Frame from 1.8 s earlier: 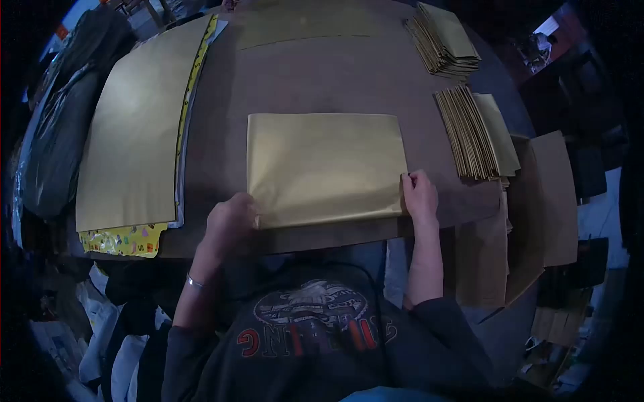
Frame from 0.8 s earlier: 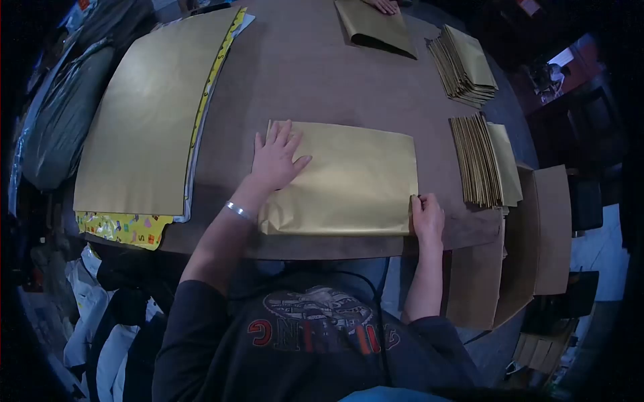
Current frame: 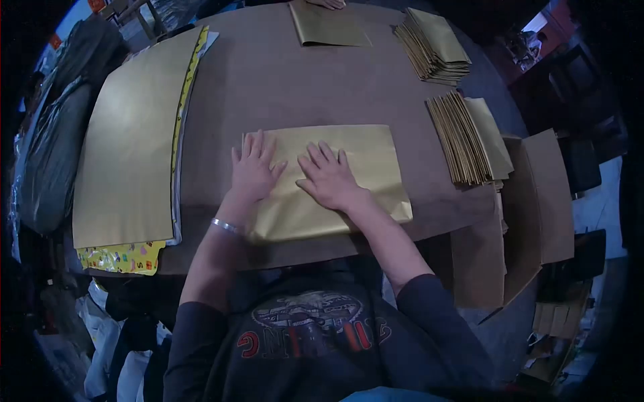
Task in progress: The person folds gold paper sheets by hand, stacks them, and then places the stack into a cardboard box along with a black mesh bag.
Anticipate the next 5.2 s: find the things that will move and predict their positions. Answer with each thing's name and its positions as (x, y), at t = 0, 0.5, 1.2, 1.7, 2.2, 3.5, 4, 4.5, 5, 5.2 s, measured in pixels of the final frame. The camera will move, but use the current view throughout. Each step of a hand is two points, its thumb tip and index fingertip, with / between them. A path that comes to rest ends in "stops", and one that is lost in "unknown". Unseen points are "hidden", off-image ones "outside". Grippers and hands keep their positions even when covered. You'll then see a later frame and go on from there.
gold paper sheet: (324, 183) (305, 183) (308, 182) (305, 183) (305, 185) (325, 180) (320, 182) stops
left hand: (283, 164)/(272, 138) (237, 224)/(240, 212) (247, 225)/(255, 227) (253, 243)/(243, 223) (258, 185)/(252, 169) (277, 222)/(264, 193) (355, 249)/(350, 211) (274, 236)/(254, 196) (328, 231)/(328, 192) (284, 176)/(271, 142)

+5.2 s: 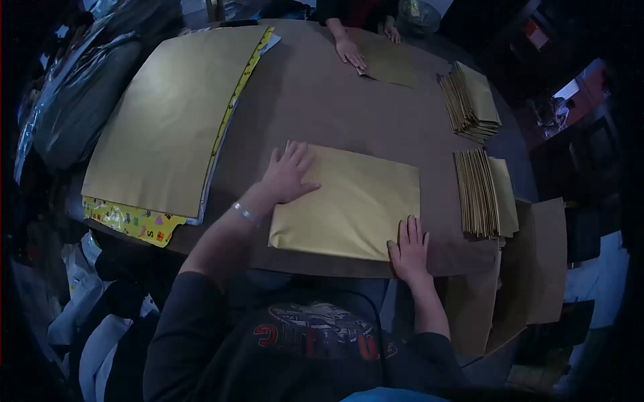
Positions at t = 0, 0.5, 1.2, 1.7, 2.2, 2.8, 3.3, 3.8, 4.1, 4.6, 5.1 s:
gold paper sheet: (348, 202) (345, 206) (332, 209) (335, 199) (337, 200) (337, 242) (338, 242) (333, 228) (333, 228) (334, 232) (337, 235)
left hand: (318, 190)/(314, 156) (295, 160)/(284, 150) (264, 167)/(261, 165) (275, 143)/(277, 145) (250, 163)/(253, 144) (290, 252)/(291, 254) (293, 261)/(294, 253) (291, 250)/(294, 240) (293, 252)/(296, 238) (288, 249)/(288, 243) (292, 254)/(306, 240)
right hand: (390, 244)/(404, 223) (325, 265)/(331, 235) (318, 279)/(322, 250) (309, 263)/(313, 232) (378, 243)/(379, 229) (401, 264)/(396, 250) (358, 217)/(372, 188) (358, 205)/(363, 176) (364, 167)/(370, 145) (381, 243)/(383, 217) (397, 329)/(401, 321)

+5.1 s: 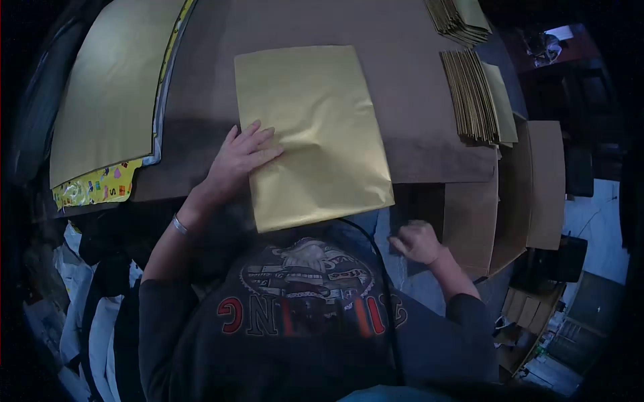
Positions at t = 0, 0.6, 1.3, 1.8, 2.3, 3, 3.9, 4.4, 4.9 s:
gold paper sheet: (313, 137) (310, 141) (310, 95) (304, 99) (304, 98) (303, 109) (300, 105) (298, 106) (304, 107)
left hand: (263, 167)/(277, 148) (258, 175)/(275, 157) (254, 126)/(251, 118) (253, 122)/(238, 91) (245, 110)/(240, 95) (279, 74)/(278, 69) (298, 104)/(297, 90) (295, 130)/(278, 84) (296, 133)/(280, 83)
right hand: (398, 246)/(401, 236) (376, 146)/(362, 133) (378, 126)/(378, 125) (373, 113)/(375, 106) (372, 114)/(372, 109) (374, 114)/(374, 110) (291, 107)/(296, 78) (289, 113)/(291, 79) (337, 88)/(346, 62)

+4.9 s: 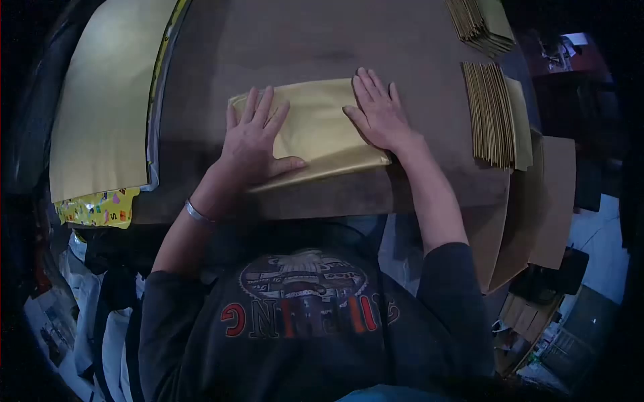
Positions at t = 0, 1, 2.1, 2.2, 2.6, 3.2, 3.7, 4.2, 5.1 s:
left hand: (301, 163)/(283, 105) (310, 167)/(311, 132) (363, 159)/(367, 138) (365, 157)/(370, 134) (367, 158)/(368, 129) (370, 162)/(382, 139) (389, 158)/(385, 130) (390, 163)/(384, 115) (375, 174)/(371, 130)
right hand: (348, 108)/(358, 76) (344, 155)/(358, 122) (401, 165)/(393, 157) (400, 165)/(393, 158) (391, 157)/(391, 159) (417, 156)/(417, 161) (411, 156)/(414, 160) (411, 156)/(413, 160) (345, 105)/(349, 85)

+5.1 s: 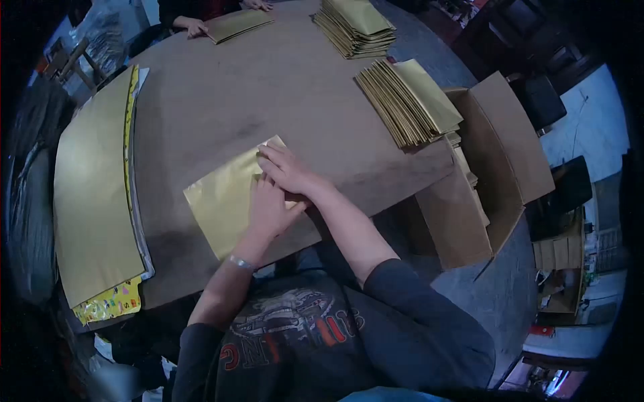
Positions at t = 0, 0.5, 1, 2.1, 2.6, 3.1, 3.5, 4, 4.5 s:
gold paper sheet: (245, 194) (251, 196) (245, 196) (254, 193) (248, 201) (276, 208) (389, 204) (475, 258) (504, 198)
black mesh bag: hidden hidden hidden (127, 364) (134, 338) (116, 361) (141, 293) (343, 149) (351, 140)
left hand: (306, 204)/(289, 174) (231, 197)/(206, 173) (225, 212)/(201, 189) (163, 307)/(152, 305) (117, 335)/(124, 339) (96, 380)/(92, 368) (87, 296)/(92, 261) (330, 100)/(335, 102) (350, 114)/(349, 113)
right hand: (258, 164)/(261, 148) (262, 167)/(273, 138) (284, 178)/(302, 161) (295, 179)/(312, 183) (296, 185)/(309, 187) (332, 196)/(339, 200) (438, 221)/(436, 219) (501, 288)/(499, 287) (525, 244)/(521, 244)

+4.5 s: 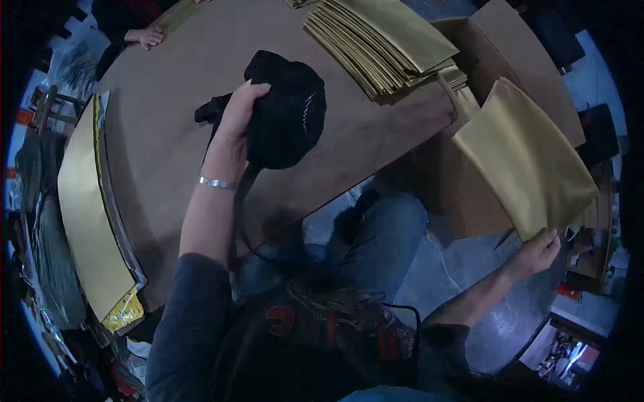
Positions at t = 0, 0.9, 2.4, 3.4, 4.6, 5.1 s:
gold paper sheet: (525, 161) (516, 125) (438, 2) (582, 77) (411, 7) (391, 32)
left hand: (270, 81)/(278, 76) (273, 132)/(264, 99) (287, 130)/(277, 124) (227, 368)/(201, 345) (196, 275)/(192, 265) (382, 26)/(367, 40)
right hand: (552, 230)/(547, 227) (549, 187)/(544, 187) (492, 13)/(493, 19) unknown

